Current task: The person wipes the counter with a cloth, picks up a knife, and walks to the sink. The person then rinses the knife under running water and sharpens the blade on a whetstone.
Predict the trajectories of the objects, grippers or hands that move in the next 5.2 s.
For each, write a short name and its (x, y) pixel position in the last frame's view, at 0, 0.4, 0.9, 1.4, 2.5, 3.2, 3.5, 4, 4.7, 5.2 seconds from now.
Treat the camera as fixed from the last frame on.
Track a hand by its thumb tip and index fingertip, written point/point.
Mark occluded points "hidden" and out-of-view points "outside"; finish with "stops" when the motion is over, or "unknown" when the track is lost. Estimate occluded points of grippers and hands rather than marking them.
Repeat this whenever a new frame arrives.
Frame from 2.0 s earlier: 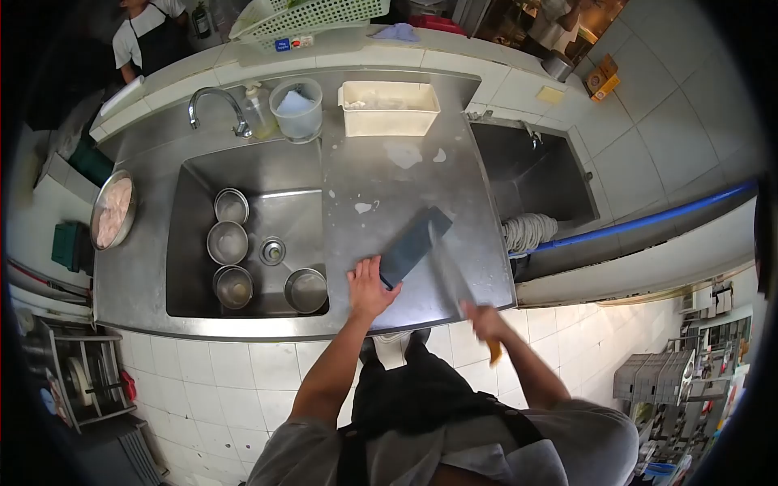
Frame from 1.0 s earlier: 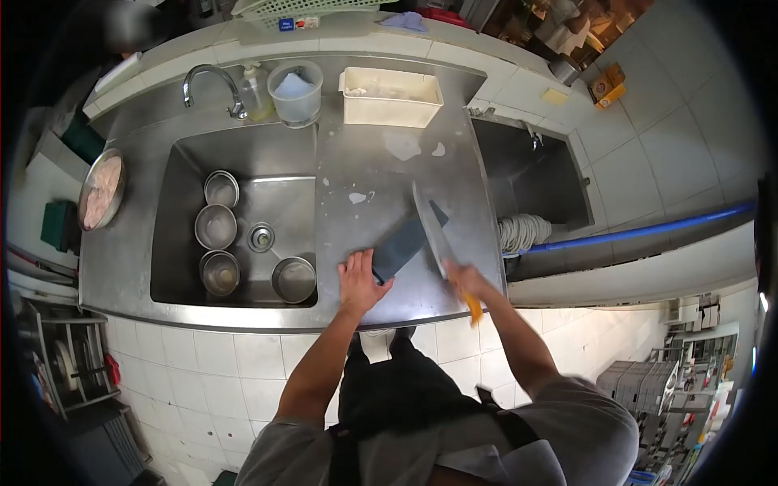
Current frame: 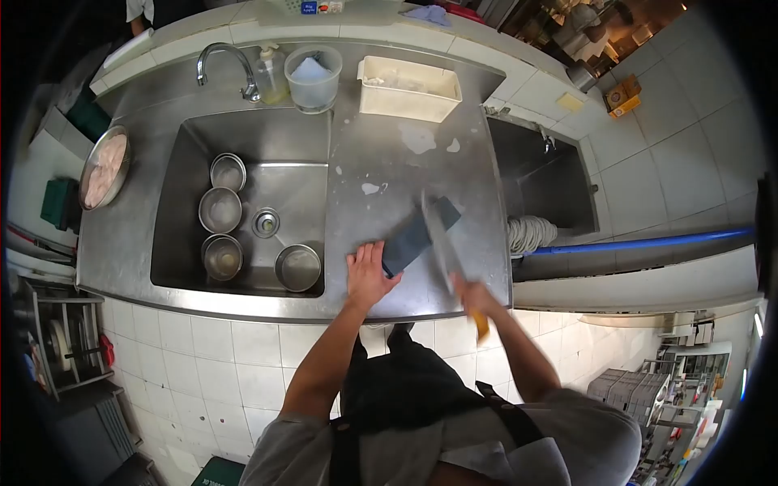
kitchen knife with yellow handle: (446, 255) (447, 246) (443, 297) (437, 271) (478, 272) (434, 255) (410, 233) (409, 228) (428, 226) (405, 224)
right hand: (451, 279)/(459, 298) (452, 277)/(457, 291) (446, 302)/(454, 320) (439, 277)/(448, 300) (481, 306)/(482, 278) (461, 289)/(452, 256) (443, 276)/(432, 243) (445, 270)/(432, 235) (455, 262)/(444, 230) (443, 263)/(427, 230)

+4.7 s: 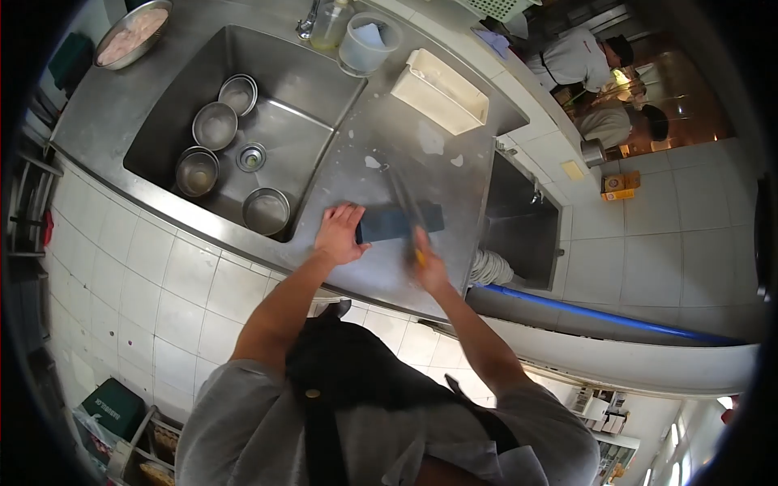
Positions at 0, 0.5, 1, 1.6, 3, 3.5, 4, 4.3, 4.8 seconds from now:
kitchen knife with yellow handle: (411, 219) (391, 208) (418, 236) (418, 238) (389, 209) (412, 237) (442, 257) (414, 224) (431, 251)
right hand: (421, 262)/(424, 228) (411, 258)/(409, 221) (426, 281)/(431, 246) (417, 280)/(424, 248) (403, 257)/(410, 222) (421, 276)/(425, 244) (434, 286)/(444, 257) (425, 275)/(432, 239) (428, 289)/(438, 256)

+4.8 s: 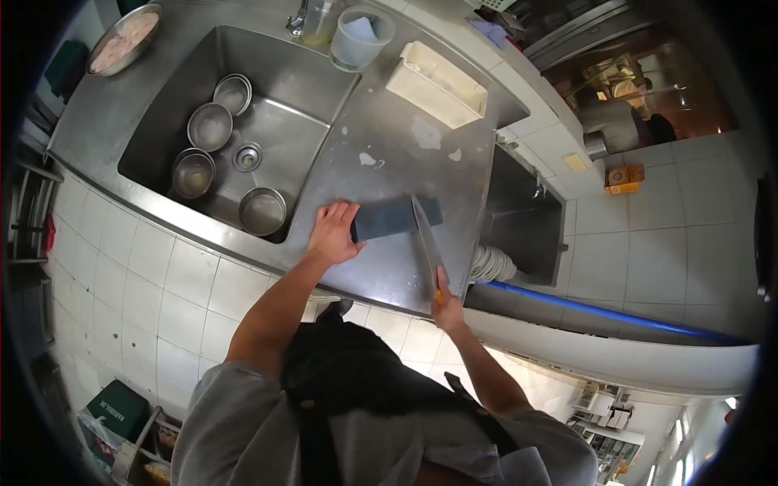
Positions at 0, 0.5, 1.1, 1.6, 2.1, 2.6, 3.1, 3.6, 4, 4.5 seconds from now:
kitchen knife with yellow handle: (429, 249) (412, 240) (425, 246) (436, 260) (395, 227) (412, 231) (442, 256) (414, 224) (408, 222) (395, 201)
right hand: (427, 288)/(437, 254) (415, 288)/(424, 252) (426, 298)/(430, 259) (429, 302)/(438, 266) (406, 280)/(414, 243) (420, 281)/(429, 245) (431, 297)/(444, 263) (413, 273)/(423, 234) (410, 271)/(419, 232) (405, 256)/(412, 217)

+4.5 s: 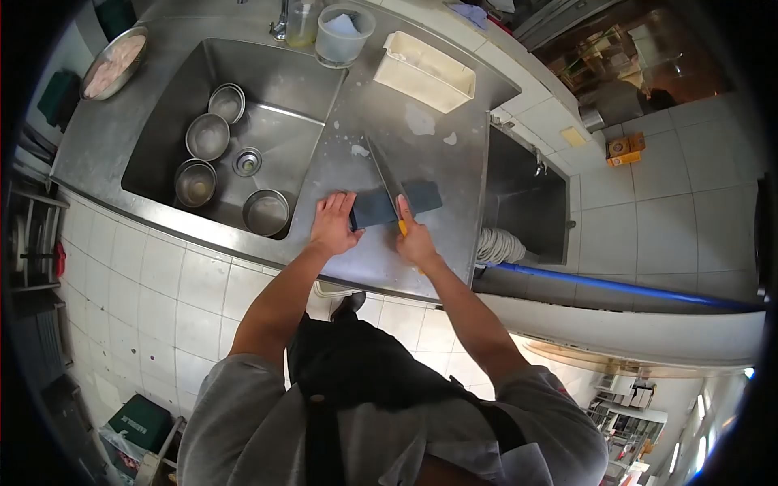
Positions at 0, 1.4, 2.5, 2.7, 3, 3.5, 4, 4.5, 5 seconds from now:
kitchen knife with yellow handle: (391, 188) (434, 231) (398, 198) (426, 219) (428, 215) (392, 206) (397, 193) (389, 192) (391, 196)
left hand: (360, 227)/(353, 191) (361, 225)/(353, 188) (361, 227)/(354, 190) (360, 227)/(353, 190) (361, 227)/(354, 191) (400, 241)/(409, 212) (406, 232)/(412, 206) (402, 232)/(406, 209) (399, 234)/(403, 210)
right hand: (406, 243)/(410, 202) (433, 265)/(437, 232) (423, 246)/(420, 210) (436, 258)/(437, 224) (440, 257)/(435, 220) (409, 251)/(412, 215) stops

